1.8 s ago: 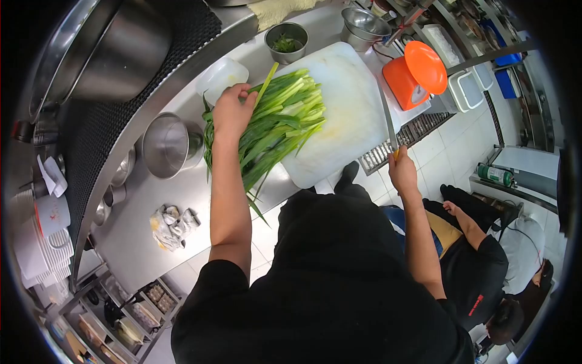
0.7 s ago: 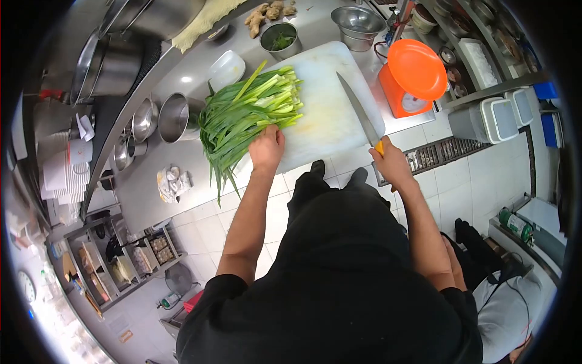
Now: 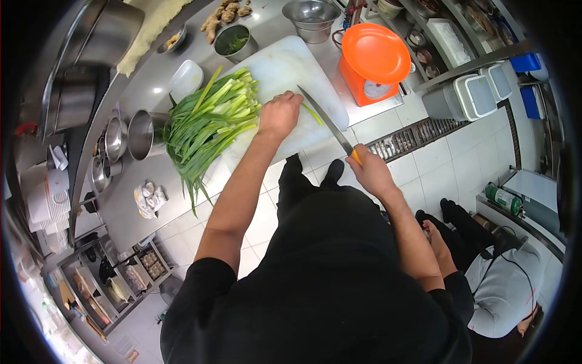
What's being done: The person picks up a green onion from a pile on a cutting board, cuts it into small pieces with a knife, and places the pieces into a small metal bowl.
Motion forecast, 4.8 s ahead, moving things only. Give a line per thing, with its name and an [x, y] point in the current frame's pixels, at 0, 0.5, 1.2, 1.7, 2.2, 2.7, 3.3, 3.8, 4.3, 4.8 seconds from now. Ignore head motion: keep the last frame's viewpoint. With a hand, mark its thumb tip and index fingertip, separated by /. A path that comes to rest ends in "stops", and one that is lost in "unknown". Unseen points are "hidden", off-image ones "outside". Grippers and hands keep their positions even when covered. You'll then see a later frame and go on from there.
knife with yellow handle: [331, 126] [326, 122] [321, 122] [317, 115] [315, 117] [308, 107] [313, 116] [302, 97] [335, 141] [296, 107]
short green onion piece: [306, 106] [304, 109] [306, 110] [307, 110] [306, 109] [303, 109] [306, 108] [307, 114] [310, 114] [271, 78]
left hand: [296, 107]/[299, 103] [306, 114]/[307, 110] [306, 114]/[306, 110] [302, 109]/[301, 107] [302, 109]/[301, 107] [295, 111]/[295, 106] [299, 109]/[299, 105] [301, 118]/[301, 111] [312, 115]/[301, 116] [271, 76]/[265, 78]
right hand: [348, 159]/[358, 156] [344, 157]/[356, 155] [336, 159]/[348, 156] [336, 151]/[346, 147] [331, 153]/[341, 149] [326, 140]/[337, 136] [327, 154]/[339, 151] [316, 130]/[328, 127] [346, 174]/[354, 177] [308, 138]/[322, 141]

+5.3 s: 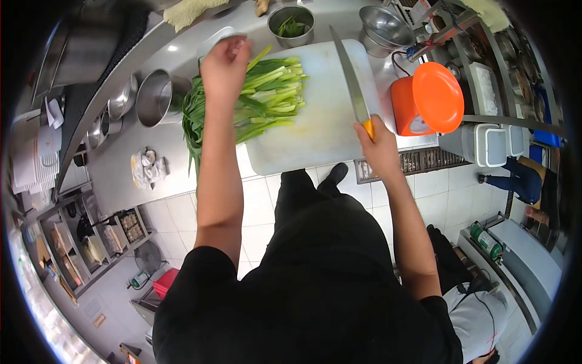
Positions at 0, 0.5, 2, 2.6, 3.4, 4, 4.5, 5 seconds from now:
knife with yellow handle: [353, 86] [359, 106] [368, 105] [367, 128] [363, 146] [355, 126] [363, 154] [364, 135]
slender green onion stalk: hidden hidden [316, 95] [319, 98] [329, 96] [329, 94] [326, 92] [323, 92]
left hand: [249, 44]/[242, 40] [282, 153]/[278, 139] [346, 161]/[346, 157] [344, 129]/[345, 124] [344, 126]/[344, 120] [340, 123]/[341, 117] [340, 123]/[339, 115] [343, 130]/[344, 123]
right hand: [356, 127]/[366, 123] [367, 144]/[378, 142] [369, 144]/[381, 141] [374, 166]/[384, 162] [375, 186]/[384, 183] [366, 160]/[377, 157] [373, 195]/[383, 194] [373, 175]/[383, 174]

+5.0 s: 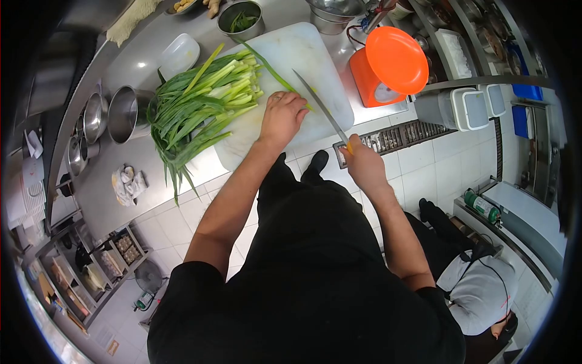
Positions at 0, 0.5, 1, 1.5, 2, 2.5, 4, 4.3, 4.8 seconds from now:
knife with yellow handle: [326, 112] [328, 125] [318, 117] [321, 117] [310, 107] [323, 123] [324, 129] [314, 116] [319, 114]
slender green onion stalk: [277, 76] [277, 75] [275, 75] [275, 76] [277, 77] [281, 79] [283, 84] [282, 85] [287, 88]
left hand: [304, 111]/[303, 103] [295, 100]/[295, 93] [295, 100]/[295, 93] [292, 97]/[292, 93] [294, 99]/[294, 97] [294, 102]/[295, 95] [298, 105]/[294, 97] [297, 107]/[295, 99] [293, 102]/[293, 95]
right hand: [343, 150]/[354, 148] [346, 164]/[357, 162] [336, 155]/[346, 152] [340, 158]/[351, 153] [326, 143]/[336, 139] [341, 163]/[353, 159] [341, 169]/[351, 165] [330, 153]/[340, 149] [337, 154]/[348, 149]

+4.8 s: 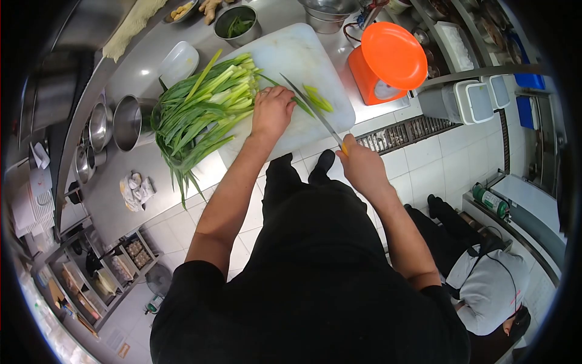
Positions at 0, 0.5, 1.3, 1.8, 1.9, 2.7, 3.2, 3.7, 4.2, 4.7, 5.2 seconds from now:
knife with yellow handle: [318, 115] [315, 118] [321, 129] [311, 115] [315, 119] [306, 114] [344, 113] [329, 135] [323, 126] [272, 46] [320, 79]
slender green onion stalk: [286, 90] [287, 92] [294, 101] [297, 106] [297, 106] [298, 108] hidden hidden hidden hidden hidden
bunch of green onion slices: [318, 99] [318, 99] [318, 99] [318, 99] [318, 99] [318, 99] [318, 99] [307, 110] [295, 96] [237, 23] [238, 27]
left hand: [293, 104]/[293, 97] [295, 105]/[293, 100] [290, 104]/[289, 100] [296, 113]/[296, 108] [292, 111]/[291, 106] [292, 114]/[294, 110] [294, 119]/[288, 112] [310, 109]/[301, 106] [298, 95]/[290, 93] [236, 18]/[233, 20] [177, 60]/[177, 57]
right hand: [339, 154]/[350, 148] [333, 157]/[343, 152] [340, 167]/[350, 161] [332, 151]/[342, 147] [335, 156]/[345, 151] [326, 151]/[337, 145] [359, 155]/[370, 152] [347, 174]/[358, 169] [341, 164]/[352, 158] [287, 71]/[296, 63] [334, 121]/[345, 117]

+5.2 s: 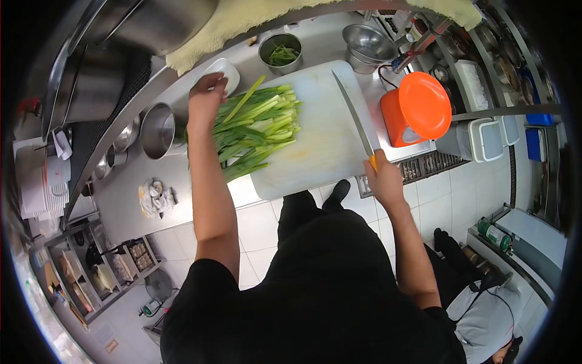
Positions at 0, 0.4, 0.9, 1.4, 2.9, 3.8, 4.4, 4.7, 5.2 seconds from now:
whole leafy green onion: hidden hidden hidden hidden hidden hidden [248, 142] [276, 146] [317, 158]
left hand: [224, 80]/[222, 76] [218, 127]/[216, 122] [194, 146]/[189, 140] [260, 168]/[254, 157] [279, 163]/[273, 155] [268, 143]/[262, 131] [274, 143]/[270, 133] [312, 152]/[316, 141] [351, 181]/[361, 168]

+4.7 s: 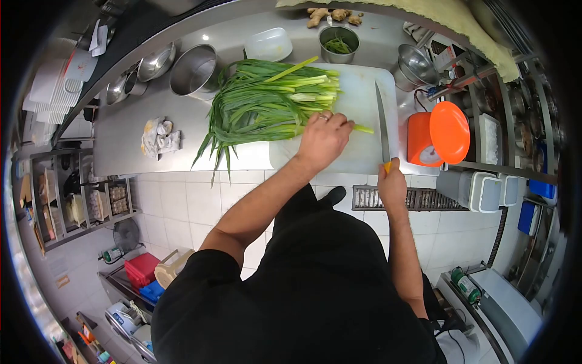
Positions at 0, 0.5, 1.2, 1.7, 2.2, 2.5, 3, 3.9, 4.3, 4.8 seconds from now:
knife with yellow handle: [383, 127] [384, 125] [385, 129] [385, 128] [387, 129] [391, 136] [395, 158] [394, 166] [394, 167] [385, 166]
whole leafy green onion: [314, 116] [348, 141] [251, 72] [118, 105] [318, 98] [331, 119] [343, 133] [345, 125] [344, 125] [340, 136]
left hand: [344, 134]/[352, 125] [371, 172]/[385, 163] [250, 69]/[242, 59] [100, 114]/[92, 117] [342, 126]/[346, 124] [359, 147]/[364, 143] [374, 151]/[378, 141] [368, 144]/[376, 141] [370, 146]/[376, 137] [373, 147]/[373, 136]
right hand: [381, 166]/[392, 164] [383, 167]/[391, 165] [382, 167]/[393, 163] [382, 167]/[393, 164] [382, 167]/[394, 163] [387, 169]/[396, 169] [390, 197]/[398, 199] [390, 206]/[399, 206] [391, 207]/[399, 209] [384, 206]/[393, 207]

